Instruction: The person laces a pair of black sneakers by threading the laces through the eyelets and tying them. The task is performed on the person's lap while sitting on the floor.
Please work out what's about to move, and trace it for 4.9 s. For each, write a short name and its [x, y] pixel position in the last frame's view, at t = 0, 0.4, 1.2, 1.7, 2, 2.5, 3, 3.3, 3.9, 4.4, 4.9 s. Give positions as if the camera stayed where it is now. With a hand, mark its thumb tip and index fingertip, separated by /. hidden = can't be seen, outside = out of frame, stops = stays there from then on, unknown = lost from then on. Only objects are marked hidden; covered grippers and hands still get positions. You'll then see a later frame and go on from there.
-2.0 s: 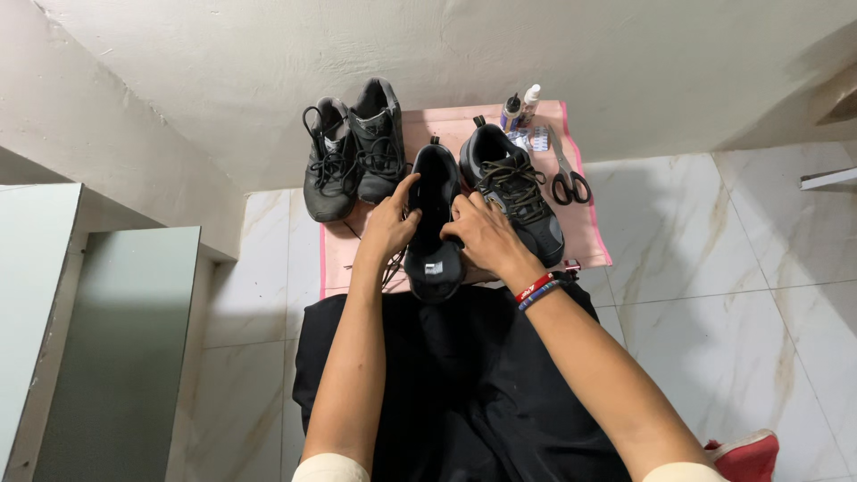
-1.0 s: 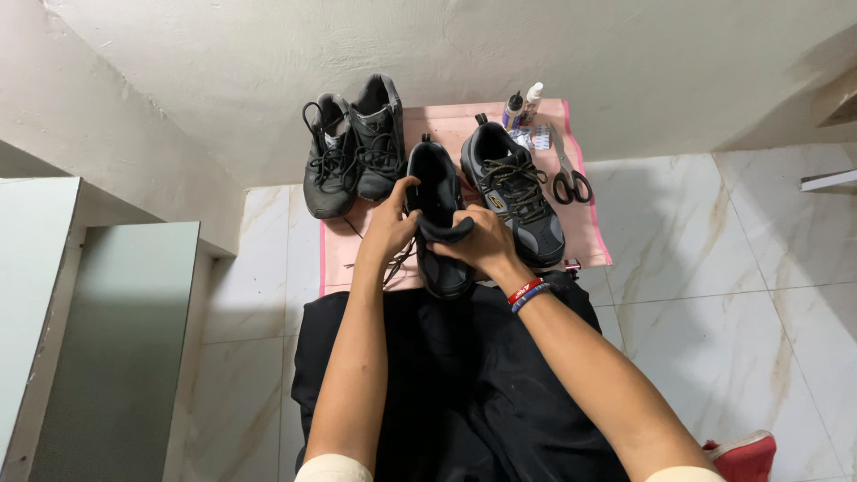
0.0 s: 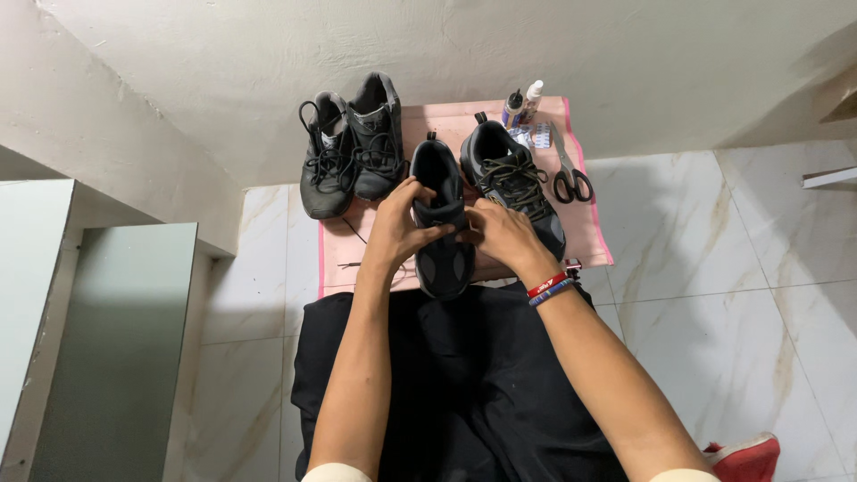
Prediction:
dark olive shoelace: [402, 269] [402, 269] [402, 269] [402, 269] [402, 269] [402, 269] [402, 269] [402, 269] [402, 269] [412, 233] [420, 200]
left hand: [451, 230]/[430, 207] [441, 215]/[416, 196] [444, 223]/[425, 181] [442, 215]/[426, 170] [426, 204]/[415, 178] [425, 221]/[414, 181] [417, 200]/[411, 182] [421, 207]/[413, 185] [394, 228]/[395, 220] [405, 235]/[406, 238] [417, 188]/[426, 181]
right hand: [463, 234]/[465, 224] [454, 229]/[471, 223] [446, 227]/[464, 224] [444, 206]/[443, 174] [444, 206]/[457, 185] [438, 207]/[449, 185] [436, 228]/[446, 188] [431, 220]/[439, 193] [455, 197]/[454, 193] [446, 205]/[440, 201] [415, 221]/[423, 165]

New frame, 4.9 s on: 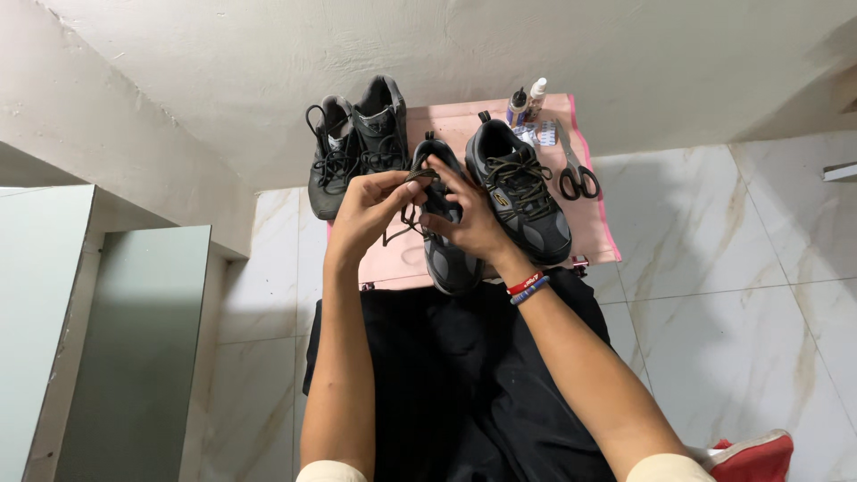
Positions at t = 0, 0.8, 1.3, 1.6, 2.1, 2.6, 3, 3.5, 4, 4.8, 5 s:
dark olive shoelace: [414, 195] [436, 187] [448, 186] [451, 173] [465, 182] [468, 186] [467, 186] [456, 182] [422, 194] [396, 177] [375, 161]
left hand: [419, 186]/[427, 180] [356, 178]/[367, 188] [373, 210]/[383, 205] [375, 201]/[390, 213] [382, 216]/[395, 219] [383, 218]/[394, 225] [382, 217]/[393, 225] [348, 189]/[350, 213] [270, 196]/[278, 203] [401, 173]/[418, 182] [386, 168]/[402, 176]
right hand: [418, 220]/[425, 164] [542, 149]/[522, 164] [525, 149]/[525, 175] [508, 157]/[519, 154] [561, 149]/[563, 143] [580, 149]/[580, 140] [583, 149]/[583, 141] [570, 151]/[572, 142] [529, 161]/[526, 152] [449, 178]/[466, 204] [433, 175]/[455, 203]

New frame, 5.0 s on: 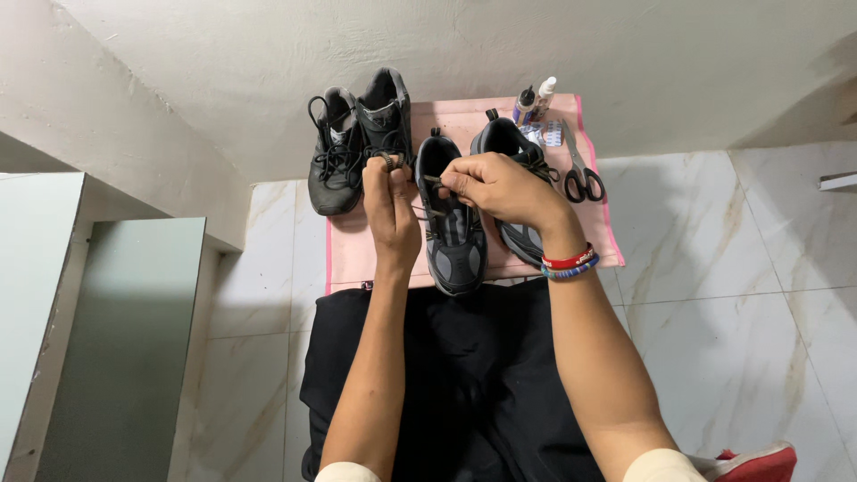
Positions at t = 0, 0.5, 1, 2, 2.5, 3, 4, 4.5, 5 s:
dark olive shoelace: [426, 179] [371, 173] [396, 210] [360, 231] [415, 229] [362, 236] [381, 231] stops
left hand: [391, 168]/[407, 177] [318, 156]/[326, 164] [376, 169]/[388, 165] [413, 194]/[421, 191] [425, 200]/[418, 197] [435, 201]/[435, 201] [448, 252]/[453, 234] [462, 249]/[467, 237] [465, 245]/[468, 237]
right hand: [438, 176]/[460, 205] [406, 163]/[413, 180] [413, 172]/[405, 167] [424, 203]/[410, 212] [439, 198]/[435, 199] [438, 211]/[435, 209] [469, 247]/[476, 249] stops

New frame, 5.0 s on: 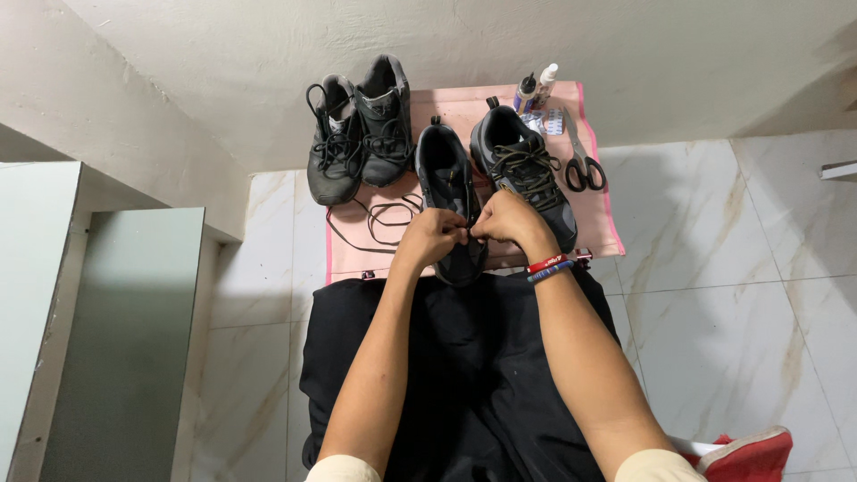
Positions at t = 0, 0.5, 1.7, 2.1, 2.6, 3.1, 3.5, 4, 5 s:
left hand: [466, 233]/[469, 225] [461, 229]/[463, 224] [448, 226]/[451, 223] [450, 227]/[450, 224] [425, 204]/[422, 205] [424, 240]/[428, 231] [420, 233]/[418, 228] [425, 235]/[423, 233] [432, 234]/[428, 238]
right hand: [473, 233]/[477, 237] [473, 230]/[477, 228] [461, 215]/[480, 214] [459, 216]/[479, 213] [467, 193]/[475, 190] [446, 226]/[438, 228] [445, 230]/[439, 236] [444, 232]/[439, 237] [442, 231]/[432, 232]

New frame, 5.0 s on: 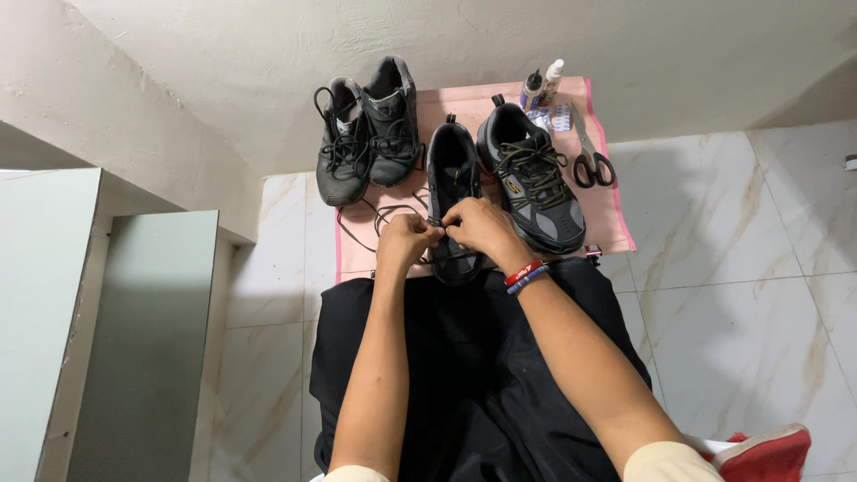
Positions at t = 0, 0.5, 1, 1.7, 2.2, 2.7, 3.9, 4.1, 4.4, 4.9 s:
left hand: [441, 232]/[437, 237] [442, 212]/[429, 222] [442, 217]/[436, 219] [454, 220]/[450, 215] [455, 224]/[451, 221] [460, 222]/[455, 218] [476, 179]/[481, 158] [470, 186]/[479, 161] [466, 188]/[476, 170] [460, 196]/[473, 174]
right hand: [451, 229]/[441, 230] [452, 229]/[447, 236] [458, 215]/[460, 222] [472, 211]/[467, 210] [469, 216]/[467, 223] [467, 219]/[467, 219] [468, 212]/[471, 214] [465, 212]/[468, 212] [458, 209]/[459, 210] [459, 194]/[458, 198]

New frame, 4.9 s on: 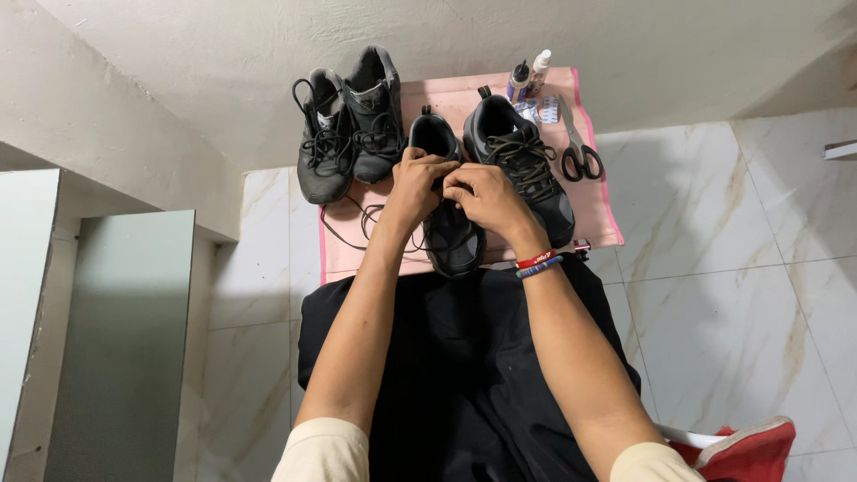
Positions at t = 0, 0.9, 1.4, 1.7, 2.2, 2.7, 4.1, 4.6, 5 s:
dark olive shoelace: [368, 218] [367, 218] [367, 218] [368, 217] [364, 219] [364, 219] [441, 181] [456, 160] [465, 179]
left hand: [446, 191]/[459, 168] [451, 185]/[455, 183] [460, 181]/[462, 182] [453, 180]/[455, 170] [451, 179]/[450, 169] [428, 160]/[424, 131] [448, 173]/[449, 153] [449, 183]/[449, 162] [456, 181]/[449, 159]
right hand: [445, 189]/[445, 193] [450, 164]/[447, 168] [448, 163]/[447, 162] [450, 203]/[454, 200] [431, 205]/[442, 212] [433, 204]/[443, 214] [429, 171]/[437, 195] [441, 125]/[445, 164] [469, 134]/[461, 154]

